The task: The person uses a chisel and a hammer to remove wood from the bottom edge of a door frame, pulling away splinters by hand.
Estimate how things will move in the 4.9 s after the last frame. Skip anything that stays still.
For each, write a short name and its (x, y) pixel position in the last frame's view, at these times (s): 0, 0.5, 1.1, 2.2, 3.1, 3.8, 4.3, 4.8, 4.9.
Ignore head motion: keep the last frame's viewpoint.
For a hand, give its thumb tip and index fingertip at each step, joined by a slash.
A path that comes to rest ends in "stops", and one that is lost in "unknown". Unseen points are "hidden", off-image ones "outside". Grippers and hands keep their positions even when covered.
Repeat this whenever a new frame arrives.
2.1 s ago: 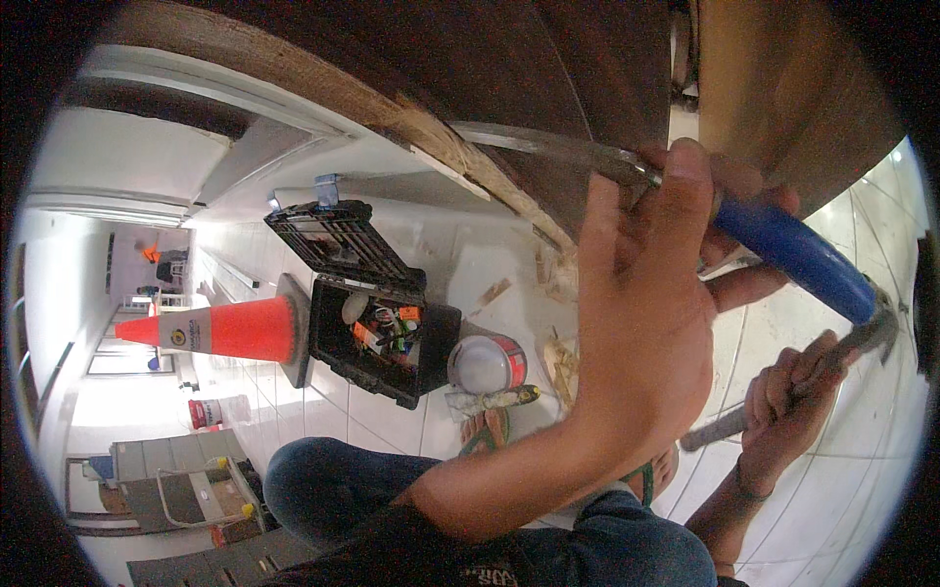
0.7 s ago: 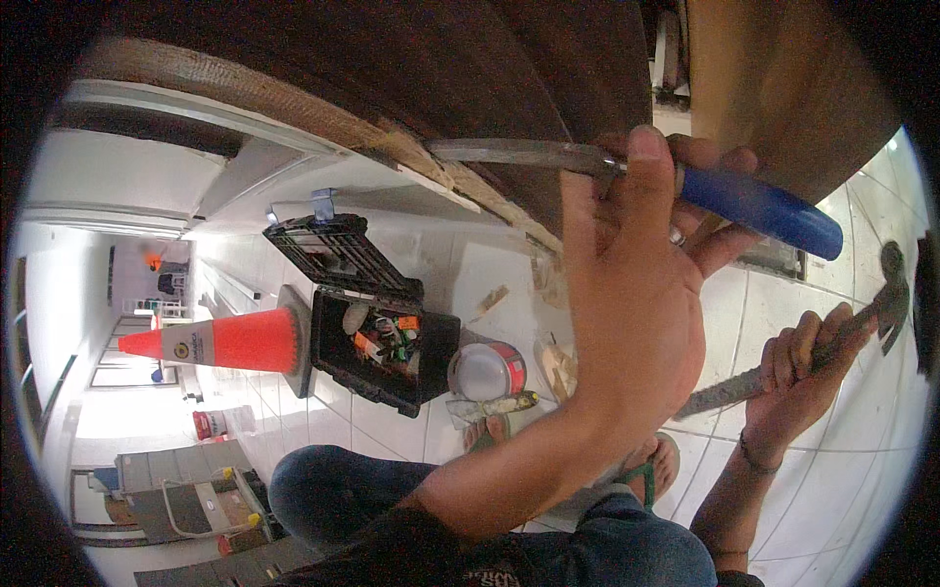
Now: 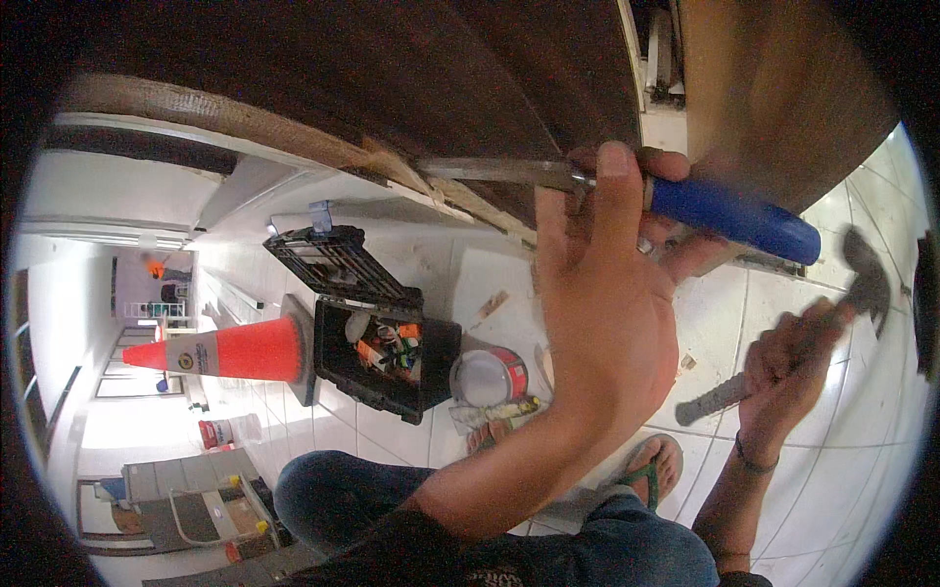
blue-handled chisel: (617, 186) (619, 185) (623, 187) (612, 289) (571, 324) (608, 291) (667, 361) (675, 448) (671, 445)
claw hammer: (808, 340) (801, 346) (775, 350) (781, 401) (750, 475) (756, 406) (786, 435) (737, 427) (739, 428)
short wood splinter: hidden hidden hidden (409, 183) (409, 183) (336, 220) hidden hidden hidden
jagged wood splinter: (394, 167) (394, 167) (394, 167) (394, 167) (394, 167) (394, 167) (417, 197) (417, 191) (419, 190)
left hand: (620, 154)/(631, 151) (622, 156)/(630, 153) (616, 156)/(623, 151) (529, 266)/(561, 231) (401, 220)/(443, 204) (335, 264)/(349, 247) (391, 232)/(435, 196) (408, 181)/(424, 166) (409, 179)/(424, 164)
right hand: (846, 320)/(813, 328) (837, 321)/(807, 330) (820, 321)/(785, 338) (752, 403)/(779, 386) (655, 500)/(696, 427) (715, 397)/(756, 366) (797, 413)/(823, 373) (769, 389)/(769, 377) (768, 391)/(773, 372)

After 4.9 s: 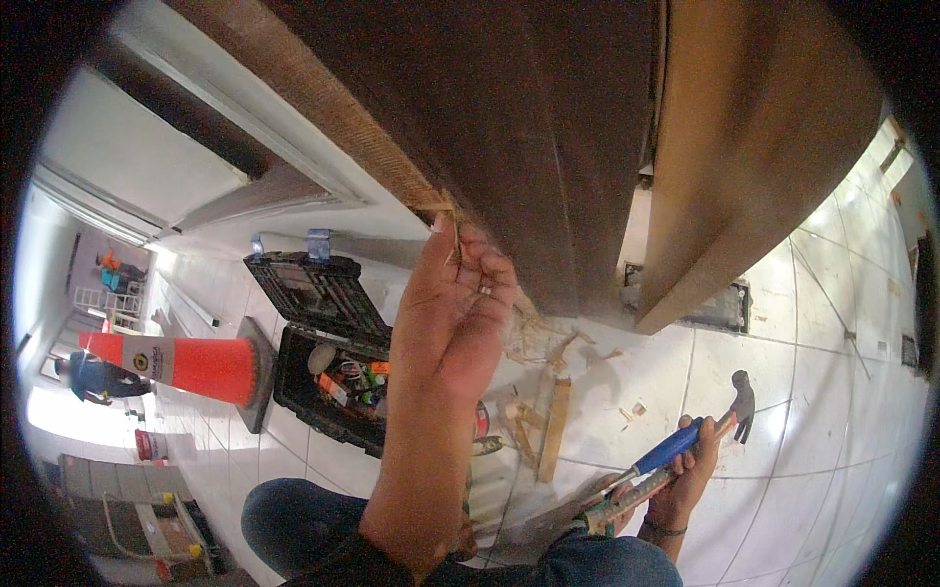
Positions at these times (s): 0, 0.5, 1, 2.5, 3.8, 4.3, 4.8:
blue-handled chisel: (626, 475) (614, 471) (644, 457) (566, 363) (608, 292) (603, 287) (580, 328)
claw hammer: (687, 456) (687, 450) (705, 449) (688, 437) (730, 437) (733, 423) (705, 418)
jagged wood splinter: (454, 239) (289, 204) hidden hidden hidden hidden hidden
left hand: (439, 228)/(451, 218) (263, 255)/(283, 227) (521, 384)/(509, 368) (566, 354)/(558, 321) (583, 281)/(593, 257) (579, 275)/(590, 257) (558, 306)/(571, 299)
right hand: (711, 422)/(715, 408) (706, 414)/(706, 409) (740, 407)/(735, 394) (704, 418)/(695, 408) (762, 423)/(739, 403) (767, 401)/(747, 389) (680, 402)/(716, 372)

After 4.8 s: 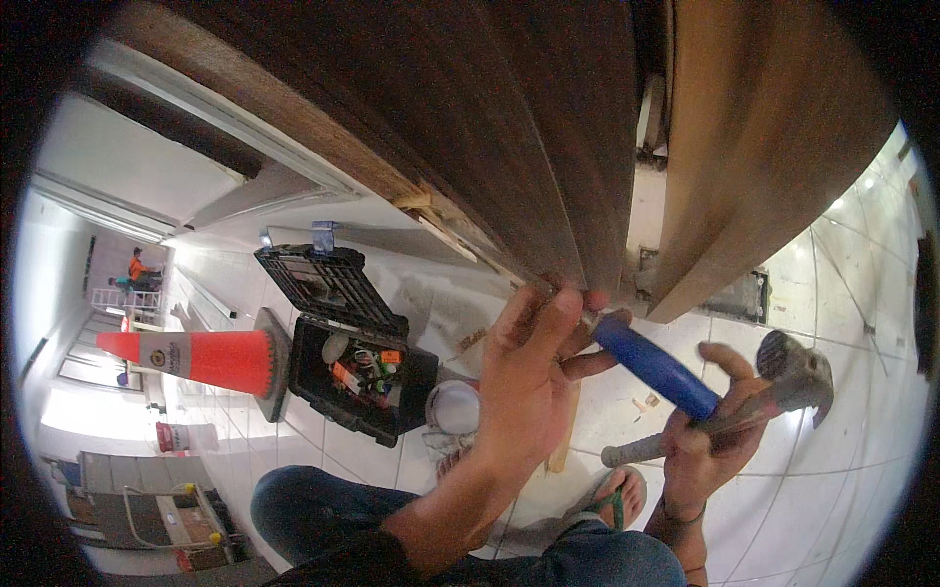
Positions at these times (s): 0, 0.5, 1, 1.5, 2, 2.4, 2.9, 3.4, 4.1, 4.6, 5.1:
blue-handled chisel: (590, 318) (591, 326) (601, 342) (646, 383) (606, 334) (600, 284) (604, 273) (606, 275) (578, 316) (580, 311) (581, 307)
claw hammer: (723, 421) (704, 422) (687, 434) (694, 471) (688, 421) (698, 387) (714, 417) (722, 408) (690, 421) (602, 459) (592, 470)
left hand: (564, 294)/(580, 287) (552, 297)/(567, 286) (443, 246)/(467, 241) (314, 246)/(327, 239) (575, 334)/(572, 304) (608, 289)/(610, 267) (611, 271)/(605, 244) (602, 274)/(602, 257) (582, 313)/(584, 299) (579, 303)/(570, 274) (583, 306)/(564, 267)
right hand: (696, 403)/(738, 371) (670, 400)/(701, 376) (677, 400)/(701, 386) (710, 434)/(722, 429) (696, 390)/(712, 383) (725, 340)/(747, 348) (772, 387)/(741, 380) (761, 371)/(731, 378) (719, 396)/(707, 384) (605, 446)/(612, 450) (663, 377)/(672, 353)

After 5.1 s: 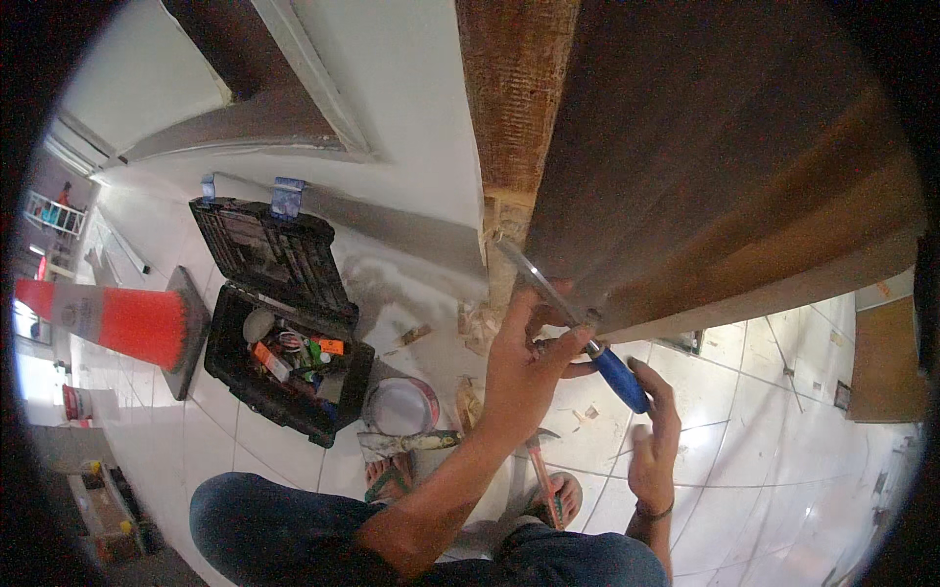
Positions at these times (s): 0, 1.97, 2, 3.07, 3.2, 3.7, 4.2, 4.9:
blue-handled chisel: (580, 330) (560, 326) (561, 327) (530, 379) (526, 390) (471, 399) (625, 402) (613, 407)
long thin wood strip: (488, 235) (487, 231) (487, 230) (473, 249) (472, 253) (439, 243) hidden hidden
left hand: (587, 330)/(564, 287) (475, 264)/(471, 256) (474, 266)/(472, 257) (456, 310)/(444, 299) (448, 316)/(436, 304) (312, 289)/(338, 292) (444, 281)/(457, 277) (467, 223)/(491, 216)
right hand: (636, 398)/(638, 377) (575, 356)/(582, 342) (574, 357)/(582, 342) (547, 408)/(551, 392) (542, 418)/(546, 399) (509, 436)/(513, 403) (629, 437)/(614, 418) (622, 441)/(599, 423)

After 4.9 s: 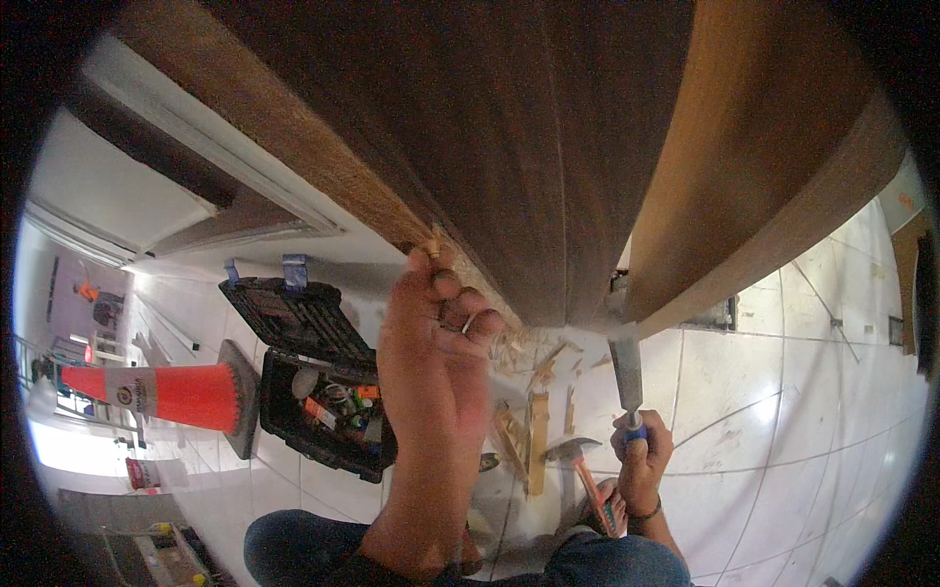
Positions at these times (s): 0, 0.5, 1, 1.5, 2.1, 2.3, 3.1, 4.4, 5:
blue-handled chisel: (632, 406) (632, 405) (630, 405) (535, 332) (518, 322) (515, 320) (519, 314) (532, 339) (624, 374)
small wood chip: (430, 249) (450, 340) hidden hidden hidden hidden hidden hidden hidden
left hand: (403, 270)/(424, 258) (440, 354)/(459, 338) (435, 286)/(455, 273) (372, 303)/(395, 266) (356, 314)/(396, 290) (354, 318)/(394, 296) (361, 319)/(400, 300) (382, 318)/(408, 304) (499, 324)/(508, 320)
right hand: (640, 441)/(624, 425) (642, 437)/(625, 424) (636, 436)/(624, 421) (553, 371)/(562, 348) (540, 354)/(539, 342) (536, 352)/(536, 339) (531, 344)/(531, 329) (544, 363)/(546, 351) (625, 402)/(617, 397)

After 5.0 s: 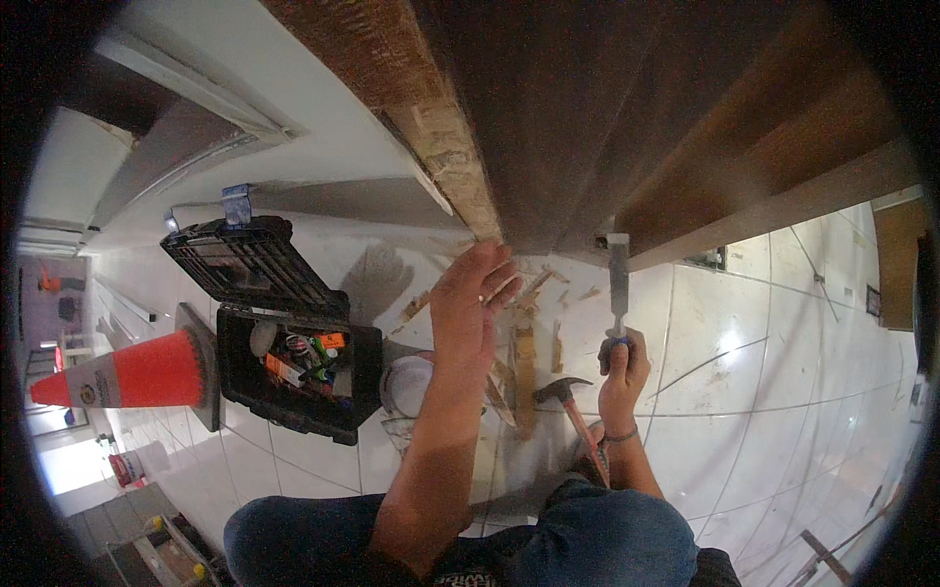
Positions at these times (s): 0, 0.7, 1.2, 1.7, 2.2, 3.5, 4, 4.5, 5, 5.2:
blue-handled chisel: (618, 310) (608, 336) (618, 336) (610, 352) (603, 346) (644, 388) (698, 332) (708, 224) (718, 211) (722, 208)
claw hammer: (580, 426) (580, 426) (580, 426) (580, 426) (580, 426) hidden (608, 411) (626, 397) stops
left hand: (481, 252)/(489, 247) (476, 246)/(481, 244) (485, 255)/(482, 250) (474, 251)/(458, 242) (473, 246)/(461, 244) (676, 432)/(682, 395) (730, 336)/(716, 313) (733, 221)/(729, 216) (743, 204)/(738, 196) (744, 197)/(739, 190)
right hand: (621, 340)/(609, 334) (621, 365)/(612, 361) (630, 364)/(622, 363) (630, 383)/(626, 382) (621, 382)/(618, 381) (574, 428)/(583, 409) (602, 418)/(612, 404) (625, 405)/(631, 395) stops

